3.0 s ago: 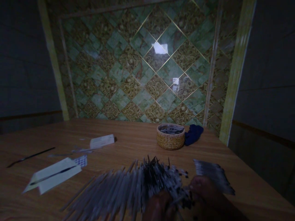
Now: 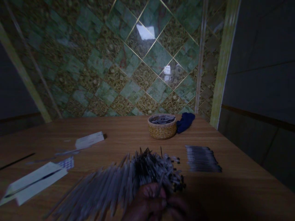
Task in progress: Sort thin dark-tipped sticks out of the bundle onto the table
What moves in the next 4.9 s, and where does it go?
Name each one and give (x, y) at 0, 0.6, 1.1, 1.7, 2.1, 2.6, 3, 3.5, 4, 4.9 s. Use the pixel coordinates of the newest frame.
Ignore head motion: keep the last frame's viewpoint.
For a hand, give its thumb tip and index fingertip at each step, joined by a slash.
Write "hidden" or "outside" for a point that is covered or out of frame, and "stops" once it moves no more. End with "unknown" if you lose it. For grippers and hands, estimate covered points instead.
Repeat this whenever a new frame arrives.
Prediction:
thin translucent dark-tipped stick: (159, 187) (166, 188) (171, 193) (171, 199) (172, 199) (169, 200) (172, 198) (172, 198) (172, 196) (170, 195)
left hand: (166, 203)/(163, 202) (164, 186)/(169, 203) (169, 192)/(170, 211) (172, 196)/outside (174, 202)/(169, 219) (173, 204)/(173, 214) (165, 205)/(168, 213) (165, 204)/(166, 210) (164, 205)/(165, 207) (161, 202)/(162, 206)
right hand: (169, 212)/(166, 210) (180, 191)/(176, 194) (180, 189)/(176, 191) (179, 195)/(177, 201) (182, 199)/(181, 204) (179, 191)/(184, 208) (181, 187)/(185, 204) (180, 187)/(184, 205) (181, 185)/(185, 204) (183, 183)/(186, 195)

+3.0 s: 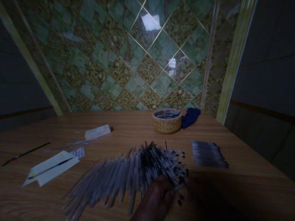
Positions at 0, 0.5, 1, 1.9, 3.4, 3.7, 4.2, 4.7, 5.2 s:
thin translucent dark-tipped stick: (177, 188) (177, 188) (177, 187) (175, 185) (164, 174) stops
left hand: (170, 195)/(173, 202) (170, 194)/(171, 199) (169, 195)/(170, 197) (166, 192)/(167, 195) (159, 181)/(159, 187) stops
right hand: (186, 179)/(190, 195) (185, 179)/(189, 195) (186, 177)/(190, 194) (188, 176)/(190, 186) (184, 172)/(178, 166) (186, 170)/(179, 164) (177, 161)/(174, 163) (179, 162)/(172, 162) (180, 162)/(175, 161)

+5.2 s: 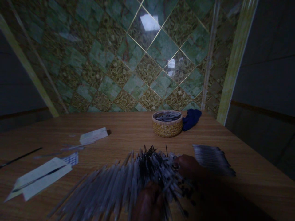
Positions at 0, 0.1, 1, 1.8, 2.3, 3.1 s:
thin translucent dark-tipped stick: (166, 187) (166, 187) (171, 189) (179, 196) (181, 205) (182, 203)
left hand: (160, 195)/(162, 201) (160, 194)/(162, 202) (166, 197)/(166, 206) (173, 204)/(172, 214) (176, 213)/outside (178, 211)/(172, 218)
right hand: (183, 169)/(177, 168) (181, 168)/(178, 170) (185, 179)/(183, 181) (193, 187)/(192, 190) (197, 196)/(196, 201) (193, 199)/(195, 205)

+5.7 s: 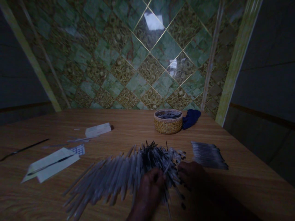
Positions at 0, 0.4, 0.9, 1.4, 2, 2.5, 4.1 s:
thin translucent dark-tipped stick: (165, 173) (170, 174) (171, 177) (172, 175) (175, 180) (175, 186) (165, 174)
left hand: (166, 175)/(163, 183) (172, 177)/(168, 182) (173, 182)/(168, 182) (172, 182)/(168, 182) (173, 187)/(170, 189) (173, 195)/(169, 195) (161, 182)/(161, 186)
right hand: (181, 173)/(180, 175) (172, 187)/(172, 192) (173, 192)/(170, 198) (183, 174)/(180, 175) (185, 175)/(182, 176) (188, 182)/(184, 180) unknown

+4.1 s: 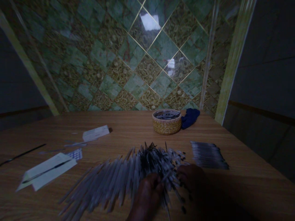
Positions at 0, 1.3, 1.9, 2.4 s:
thin translucent dark-tipped stick: (165, 177) (173, 180) (174, 182) (175, 187)

